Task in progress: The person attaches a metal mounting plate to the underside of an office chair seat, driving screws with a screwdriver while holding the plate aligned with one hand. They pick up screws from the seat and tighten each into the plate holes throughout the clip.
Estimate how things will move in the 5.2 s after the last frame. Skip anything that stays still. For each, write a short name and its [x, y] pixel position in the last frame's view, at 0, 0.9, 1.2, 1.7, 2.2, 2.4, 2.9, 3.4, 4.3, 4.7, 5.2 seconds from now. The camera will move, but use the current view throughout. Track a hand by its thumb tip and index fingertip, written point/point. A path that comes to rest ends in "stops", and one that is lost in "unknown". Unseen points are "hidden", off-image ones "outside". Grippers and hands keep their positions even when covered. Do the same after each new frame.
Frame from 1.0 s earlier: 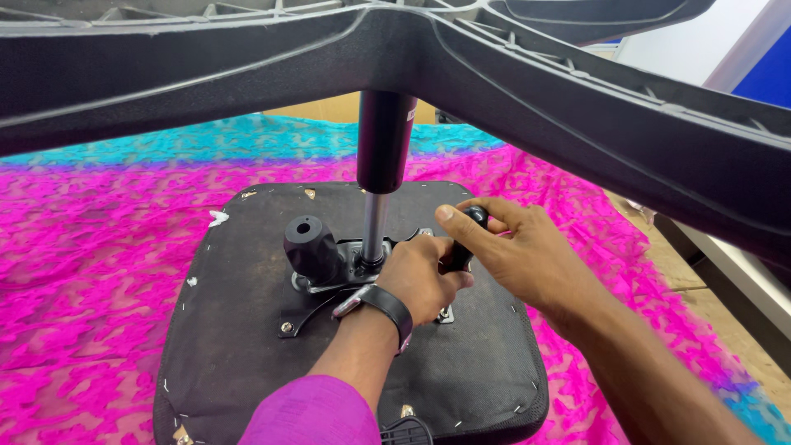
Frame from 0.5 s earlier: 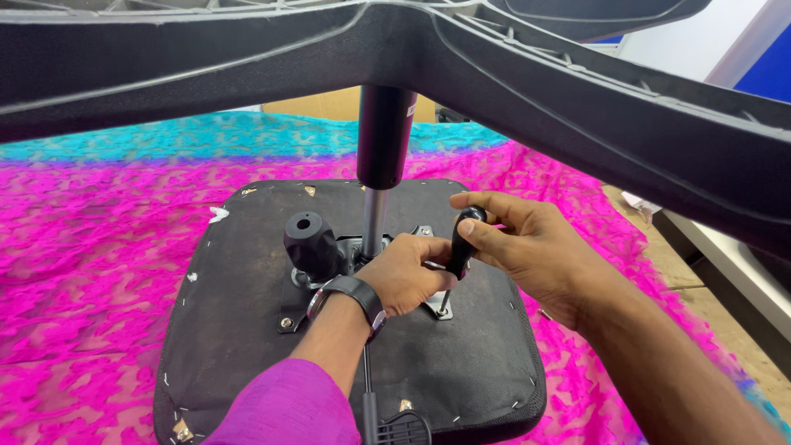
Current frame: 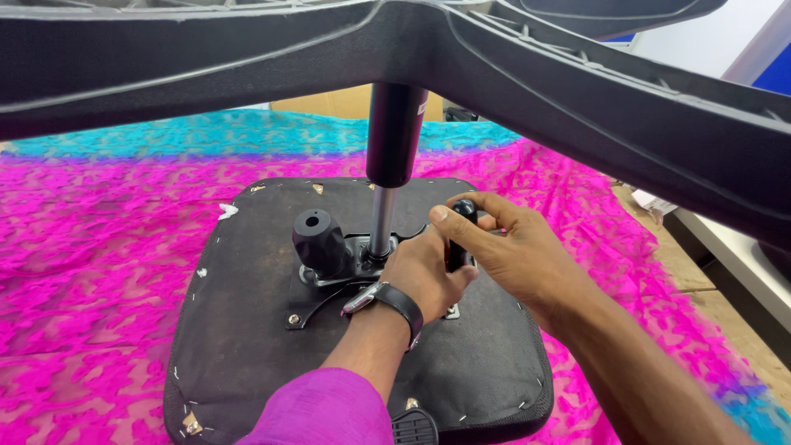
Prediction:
black-handled screwdriver: [456, 251] [466, 252] [464, 251] [463, 251] [468, 249] [469, 252] [464, 249] [465, 252] [473, 255] [468, 254] [464, 253]
left hand: [476, 272]/[453, 240] [478, 280]/[448, 261] [470, 275]/[477, 258] [476, 281]/[459, 261] [473, 273]/[467, 255] [481, 280]/[458, 259] [479, 276]/[457, 256] [473, 275]/[476, 269] [477, 274]/[485, 259] [477, 272]/[476, 250] [481, 273]/[458, 255]
right hand: [443, 215]/[438, 217] [466, 214]/[458, 237] [480, 209]/[461, 211] [458, 214]/[456, 211] [462, 205]/[468, 201] [461, 205]/[464, 207] [465, 217]/[464, 229] [481, 204]/[458, 199] [493, 195]/[473, 210] [480, 199]/[464, 218] [477, 200]/[465, 219]

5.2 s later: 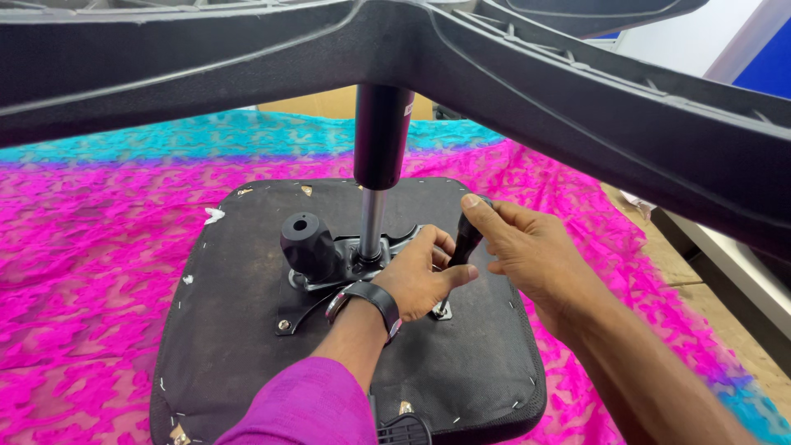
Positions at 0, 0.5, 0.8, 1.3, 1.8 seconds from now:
left hand: [477, 274]/[454, 257] [469, 279]/[475, 259] [481, 286]/[457, 263] [472, 281]/[459, 259] [488, 271]/[491, 253]
right hand: [471, 202]/[461, 221] [493, 197]/[470, 218] [462, 203]/[460, 215] [473, 214]/[454, 233] [483, 206]/[460, 217]

